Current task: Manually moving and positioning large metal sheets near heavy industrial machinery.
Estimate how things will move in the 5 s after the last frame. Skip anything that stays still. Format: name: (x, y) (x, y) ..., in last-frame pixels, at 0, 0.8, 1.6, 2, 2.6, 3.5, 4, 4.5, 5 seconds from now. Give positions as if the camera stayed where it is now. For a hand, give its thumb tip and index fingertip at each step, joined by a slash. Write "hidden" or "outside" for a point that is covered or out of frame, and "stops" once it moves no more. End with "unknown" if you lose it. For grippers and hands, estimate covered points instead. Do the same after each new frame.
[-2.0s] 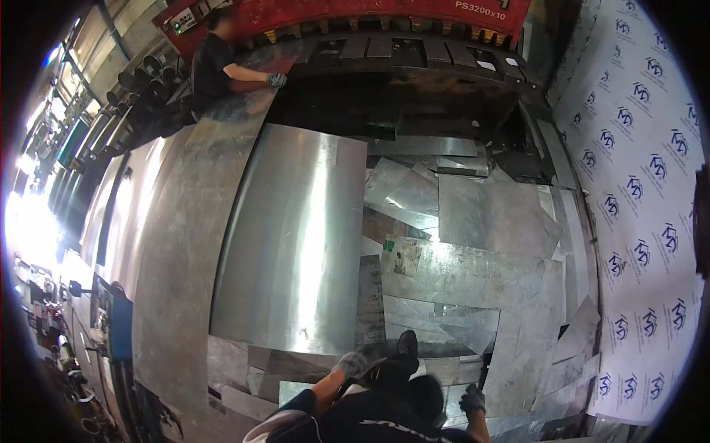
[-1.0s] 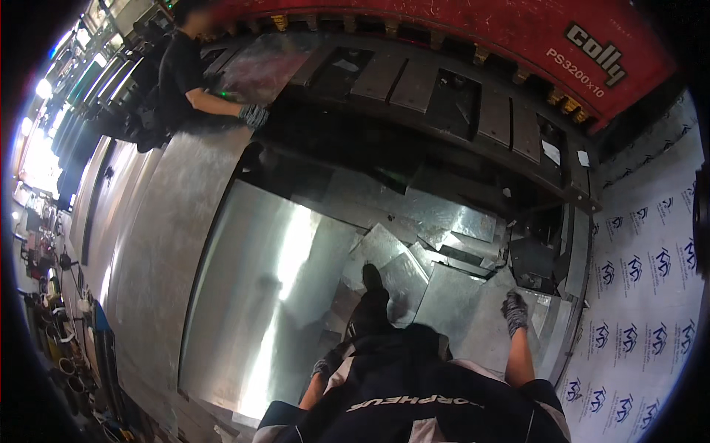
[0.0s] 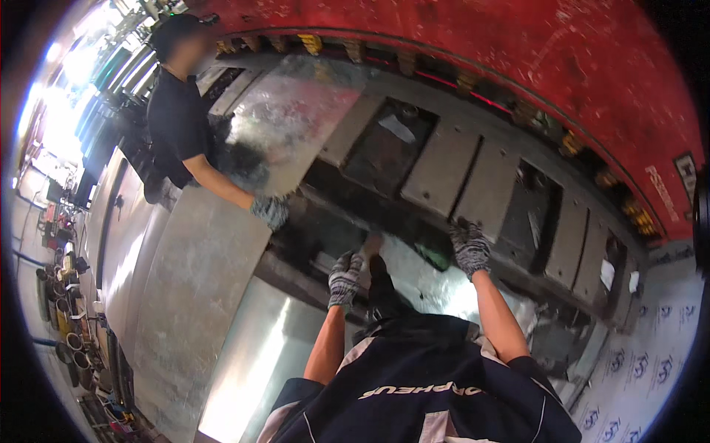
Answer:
large galvanized metal sheet: (216, 230) (254, 173) (257, 167) (258, 167) (258, 172) (262, 163) (258, 164) (263, 156) (259, 160)
left hand: (357, 258)/(354, 254) (353, 154)/(336, 144) stops
right hand: (453, 231)/(460, 219) (446, 210)/(464, 194) (445, 211)/(463, 195) (446, 211)/(463, 194) (445, 208)/(462, 191) stops

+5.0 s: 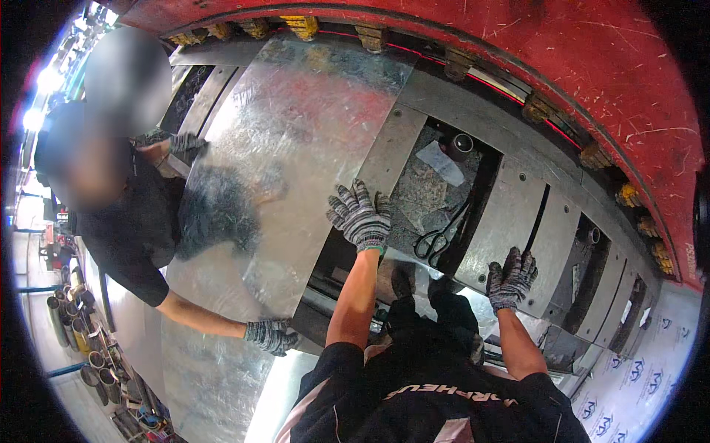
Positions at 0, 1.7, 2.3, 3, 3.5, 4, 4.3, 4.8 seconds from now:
large galvanized metal sheet: (257, 221) (280, 190) (271, 178) (280, 176) (270, 178) (291, 173) (265, 178) (278, 177)
left hand: (381, 196)/(356, 183) (342, 227)/(339, 229) (317, 233)/(334, 223) (316, 234)/(339, 224) (298, 262)/(309, 242) (324, 244)/(312, 261) (317, 257)/(303, 264) (330, 247)/(302, 262)
right hand: (495, 267)/(518, 250) (350, 157)/(376, 130) (348, 144)/(377, 118) unknown

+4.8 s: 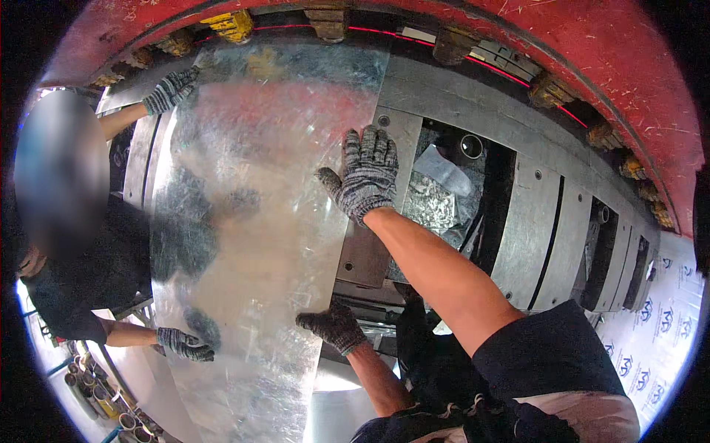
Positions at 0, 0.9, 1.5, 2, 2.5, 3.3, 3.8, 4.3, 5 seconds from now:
large galvanized metal sheet: (244, 235) (244, 232) (246, 234) (244, 262) (234, 245) (230, 269) (230, 272) (238, 309) (235, 289)
left hand: (327, 293)/(300, 312) (331, 292)/(299, 313) (332, 295)/(303, 309) (321, 303)/(337, 275) (323, 219)/(296, 209) (344, 205)/(306, 196) (334, 203)/(305, 192) (294, 214)/(265, 203) (331, 200)/(300, 192)
right hand: (322, 170)/(352, 130) (324, 170)/(354, 129) (324, 172)/(354, 131) (329, 170)/(357, 130) (321, 172)/(348, 131) (324, 169)/(352, 129) (461, 181)/(491, 146) (516, 230)/(539, 213) (529, 237)/(553, 224)

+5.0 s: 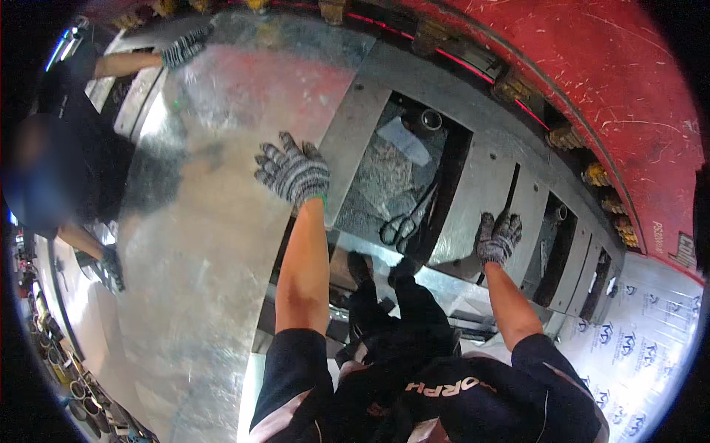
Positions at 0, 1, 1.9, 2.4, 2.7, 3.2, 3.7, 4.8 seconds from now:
large galvanized metal sheet: (200, 210) (202, 210) (197, 214) (201, 208) (204, 204) (207, 199) (200, 224) (206, 270)

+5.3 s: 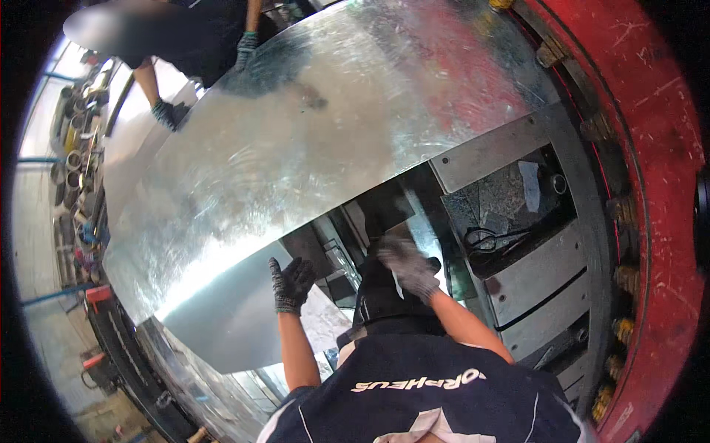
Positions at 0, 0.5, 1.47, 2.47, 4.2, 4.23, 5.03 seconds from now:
large galvanized metal sheet: (291, 144) (277, 158) (329, 130) (362, 106) (372, 110) (367, 110) (355, 108)
left hand: (266, 263)/(296, 259) (267, 250)/(275, 256) (293, 248)/(309, 247) (348, 200)/(391, 215) (331, 203)/(357, 212) (327, 203)/(354, 212) (333, 206)/(348, 215)
right hand: (392, 266)/(393, 251) (319, 217)/(327, 215) (382, 192)/(379, 191) (408, 181)/(399, 191) (421, 164)/(411, 171) (415, 162)/(410, 172) (407, 179)/(397, 177)

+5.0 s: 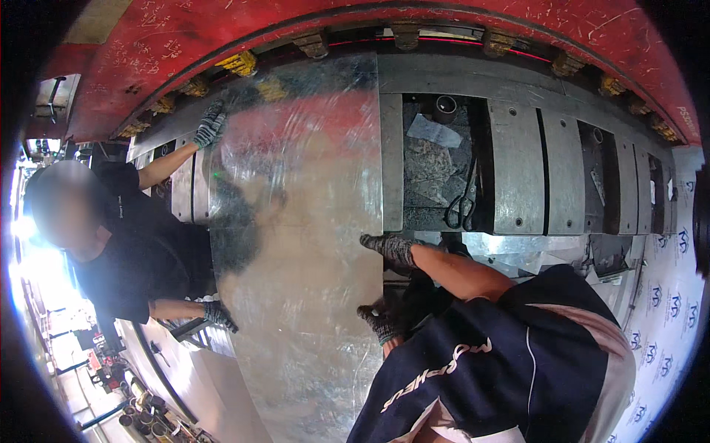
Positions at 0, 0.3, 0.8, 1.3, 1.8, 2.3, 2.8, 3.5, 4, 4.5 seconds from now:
large galvanized metal sheet: (296, 244) (296, 247) (291, 239) (309, 219) (294, 240) (297, 237) (298, 239) (295, 255) (293, 252) (305, 253)
left hand: (366, 303)/(379, 297) (356, 309)/(373, 309) (365, 301)/(367, 308) (357, 300)/(377, 289) (354, 310)/(376, 294) (354, 317)/(375, 297) (348, 316)/(371, 300) (361, 302)/(386, 288) (383, 166)/(354, 151) (395, 159)/(374, 132)
right hand: (376, 240)/(371, 241) (358, 243)/(375, 246) (355, 245)/(364, 247) (379, 238)/(372, 233) (361, 248)/(374, 260) (362, 249)/(369, 257) (359, 254)/(363, 256) (475, 179)/(480, 168) (498, 161)/(518, 143) (501, 155)/(522, 136)

